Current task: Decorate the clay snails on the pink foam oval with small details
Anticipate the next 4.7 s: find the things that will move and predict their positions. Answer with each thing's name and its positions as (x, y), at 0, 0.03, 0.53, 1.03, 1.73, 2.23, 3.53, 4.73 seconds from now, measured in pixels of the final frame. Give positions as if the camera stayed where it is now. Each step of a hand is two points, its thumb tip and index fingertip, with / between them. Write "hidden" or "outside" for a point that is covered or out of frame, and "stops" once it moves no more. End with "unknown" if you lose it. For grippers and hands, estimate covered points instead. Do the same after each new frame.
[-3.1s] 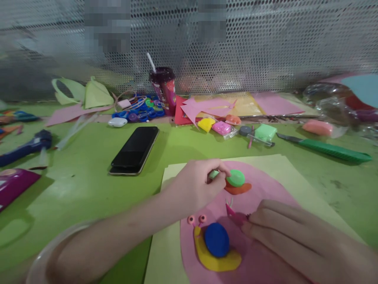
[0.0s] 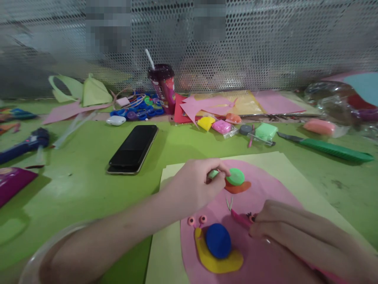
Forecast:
pink clay sculpting tool: (241, 219) (241, 219) (253, 206) (310, 147) (310, 147) (310, 147) (310, 147) hidden
small light green clay lump: (213, 174) (213, 174) (213, 169) (222, 177) (243, 193) (242, 193) (243, 187) (206, 158)
left hand: (222, 177)/(228, 179) (222, 177)/(228, 179) (224, 169)/(228, 165) (234, 156)/(226, 165) (265, 183)/(259, 192) (261, 185)/(254, 193) (260, 183)/(249, 195) (211, 148)/(213, 158)
right hand: (281, 269)/(253, 236) (279, 270)/(252, 236) (285, 222)/(267, 220) unknown

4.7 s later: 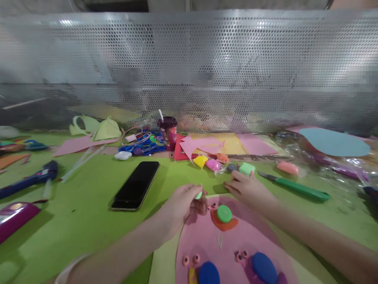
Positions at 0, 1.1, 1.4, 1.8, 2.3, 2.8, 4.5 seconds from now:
small light green clay lump: (198, 195) (199, 197) (199, 197) (199, 197) (199, 198) (200, 198) (213, 213)
left hand: (202, 186)/(203, 195) (202, 187)/(205, 195) (202, 188)/(205, 196) (202, 188)/(206, 196) (203, 189)/(206, 197) (204, 188)/(206, 197) (215, 239)/(224, 252)
right hand: (229, 184)/(228, 188) (229, 188)/(228, 190) (229, 189)/(229, 191) (227, 190)/(224, 187) (234, 183)/(239, 195) (228, 187)/(231, 194) (256, 252)/(239, 251)

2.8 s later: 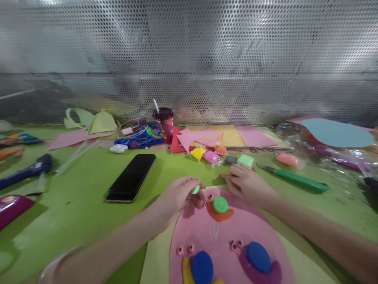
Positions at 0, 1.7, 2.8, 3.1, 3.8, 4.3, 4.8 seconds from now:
small light green clay lump: (196, 189) (209, 204) (213, 211) (213, 212) (213, 213) (214, 215) (215, 217)
left hand: (200, 179)/(202, 188) (210, 229)/(219, 242) (214, 232)/(224, 241) (214, 233)/(226, 243) (218, 237)/(228, 244) (224, 237)/(230, 240) (223, 236)/(224, 240)
right hand: (225, 179)/(229, 185) (251, 243)/(234, 241) (249, 228)/(231, 236) (248, 229)/(233, 239) (246, 213)/(230, 222) (248, 215)/(231, 223) (248, 227)/(240, 240)

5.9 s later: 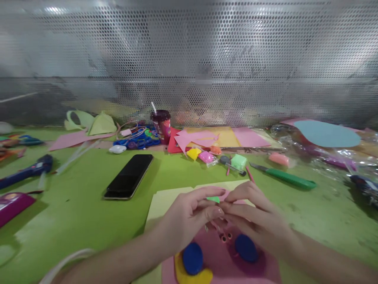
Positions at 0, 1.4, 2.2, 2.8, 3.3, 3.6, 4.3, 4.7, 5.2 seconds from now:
left hand: (222, 209)/(225, 193) (192, 199)/(207, 195) (199, 204)/(210, 205) (195, 191)/(204, 189) (194, 194)/(202, 190) (193, 194)/(203, 191) (191, 197)/(202, 192) (193, 195)/(202, 188) (197, 204)/(204, 203)
right hand: (230, 213)/(224, 213) (236, 181)/(232, 184) (236, 191)/(229, 186) (235, 197)/(226, 179) (233, 201)/(223, 179) (237, 206)/(226, 182) (240, 188)/(233, 185) (235, 186)/(237, 189) (239, 188)/(237, 188)

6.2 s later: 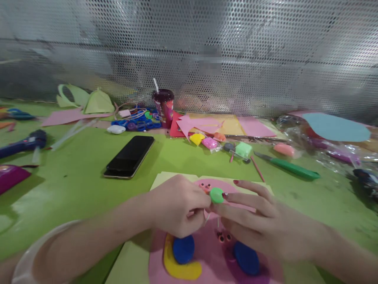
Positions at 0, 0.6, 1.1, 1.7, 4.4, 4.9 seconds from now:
left hand: (199, 209)/(195, 220) (199, 201)/(206, 213) (199, 224)/(206, 238) (199, 223)/(203, 234) unknown
right hand: (232, 226)/(224, 226) (232, 227)/(222, 224) (235, 222)/(227, 223) (232, 217)/(231, 220) unknown

